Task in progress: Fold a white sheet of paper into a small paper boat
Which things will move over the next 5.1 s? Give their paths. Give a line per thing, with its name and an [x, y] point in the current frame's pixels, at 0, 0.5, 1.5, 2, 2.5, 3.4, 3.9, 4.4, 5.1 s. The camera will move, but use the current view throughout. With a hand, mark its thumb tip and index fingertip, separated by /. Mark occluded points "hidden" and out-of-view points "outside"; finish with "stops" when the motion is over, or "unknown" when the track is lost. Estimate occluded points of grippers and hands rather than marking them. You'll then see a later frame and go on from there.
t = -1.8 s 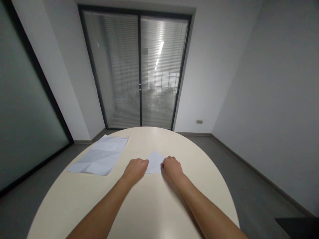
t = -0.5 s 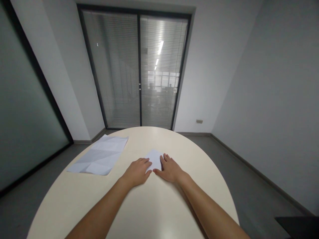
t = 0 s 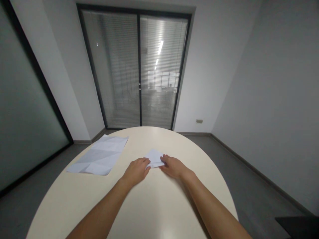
small folded white paper: [155, 159] [156, 157] [156, 157] [155, 157] [153, 156] [150, 159] [150, 158] [150, 159] [149, 156]
left hand: [149, 167]/[151, 164] [147, 164]/[148, 163] [141, 162]/[145, 158] [145, 165]/[148, 164] [148, 164]/[149, 159] [148, 163]/[144, 159] [146, 163]/[147, 158] [147, 164]/[147, 160] [151, 162]/[151, 161]
right hand: [162, 167]/[160, 161] [167, 161]/[165, 158] [171, 158]/[171, 151] [166, 159]/[164, 152] [155, 164]/[158, 154] [156, 166]/[155, 161] [157, 164]/[156, 162] [158, 166]/[155, 162] [158, 160]/[152, 157]

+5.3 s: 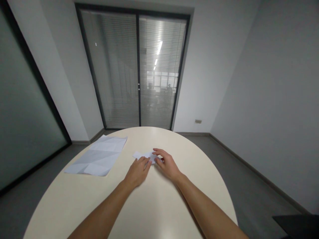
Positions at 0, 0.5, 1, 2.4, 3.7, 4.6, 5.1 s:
small folded white paper: [149, 157] [147, 150] [149, 152] [152, 157] stops
left hand: [150, 162]/[152, 161] [151, 159]/[155, 161] [152, 161]/[154, 159] [141, 162]/[144, 158] [145, 162]/[144, 164] [144, 161]/[144, 163] [144, 160]/[146, 160]
right hand: [157, 159]/[152, 154] [153, 161]/[148, 156] [152, 170]/[148, 153] [165, 159]/[163, 156] [162, 162]/[161, 160] [164, 158]/[161, 157] [166, 155]/[162, 152]

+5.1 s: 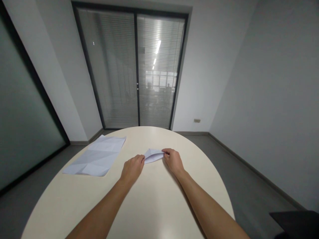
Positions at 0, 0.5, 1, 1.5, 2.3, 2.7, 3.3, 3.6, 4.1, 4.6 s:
small folded white paper: [154, 156] [153, 158] [149, 159] [151, 159] [153, 165] [154, 166] [154, 165] [155, 164] [151, 161] [151, 162]
left hand: [143, 160]/[144, 159] [144, 158]/[144, 151] [143, 160]/[143, 149] [146, 161]/[147, 155] [149, 170]/[152, 163] [149, 171]/[154, 166] [149, 172]/[154, 166] [149, 171]/[152, 165] [148, 167]/[149, 162] [148, 170]/[151, 164]
right hand: [166, 154]/[161, 151] [163, 152]/[157, 149] [153, 162]/[147, 157] [153, 169]/[147, 159] [153, 170]/[152, 158] [156, 164]/[154, 156] [155, 166]/[154, 156] [161, 160]/[160, 154] [152, 171]/[149, 166] [153, 173]/[150, 167]

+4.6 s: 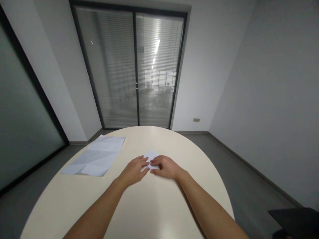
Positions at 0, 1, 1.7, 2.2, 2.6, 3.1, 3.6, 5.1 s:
small folded white paper: [150, 161] [151, 162] [152, 167] [152, 168] [152, 169] [153, 169] [154, 169] [155, 172]
left hand: [148, 169]/[150, 164] [148, 164]/[149, 165] [145, 160]/[146, 161] [143, 160]/[145, 162] [145, 162]/[149, 159] [147, 165]/[151, 161] [148, 167]/[150, 161] [150, 171]/[150, 163]
right hand: [152, 172]/[149, 166] [154, 163]/[152, 164] [157, 160]/[156, 159] [157, 160]/[154, 158] [157, 162]/[153, 160] [159, 160]/[155, 160] [158, 161]/[156, 156] [158, 158]/[157, 158]

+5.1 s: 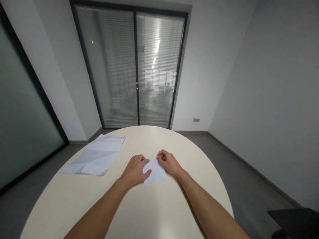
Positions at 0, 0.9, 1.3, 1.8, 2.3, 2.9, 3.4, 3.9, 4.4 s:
small folded white paper: [155, 171] [149, 161] [149, 157] [151, 157] [150, 161] [151, 160] [151, 159] [151, 160] [150, 162]
left hand: [150, 170]/[150, 163] [142, 153]/[141, 153] [141, 152]/[140, 153] [140, 157]/[144, 155] [141, 165]/[145, 165] [144, 162]/[145, 162] [144, 163]/[147, 153] [146, 164]/[150, 163] [147, 167]/[151, 157]
right hand: [158, 158]/[157, 157] [154, 163]/[154, 152] [154, 165]/[153, 159] [161, 159]/[156, 157] [161, 164]/[155, 163] [158, 161]/[159, 164] [160, 160]/[156, 156] [158, 162]/[152, 160] [152, 169]/[147, 159]

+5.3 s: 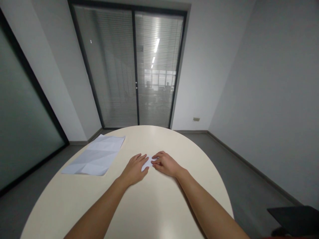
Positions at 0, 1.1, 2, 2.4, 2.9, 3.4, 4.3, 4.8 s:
left hand: [147, 167]/[149, 159] [148, 168]/[149, 159] [148, 168]/[150, 158] [148, 167]/[150, 159] [148, 165]/[150, 161] [147, 163]/[150, 159] [144, 157]/[145, 153] [147, 163]/[152, 161]
right hand: [154, 165]/[151, 164] [158, 162]/[154, 162] [157, 158]/[156, 156] [160, 158]/[157, 154] [154, 163]/[152, 160] [152, 165]/[152, 160] [156, 155]/[153, 153] [158, 157]/[154, 157]

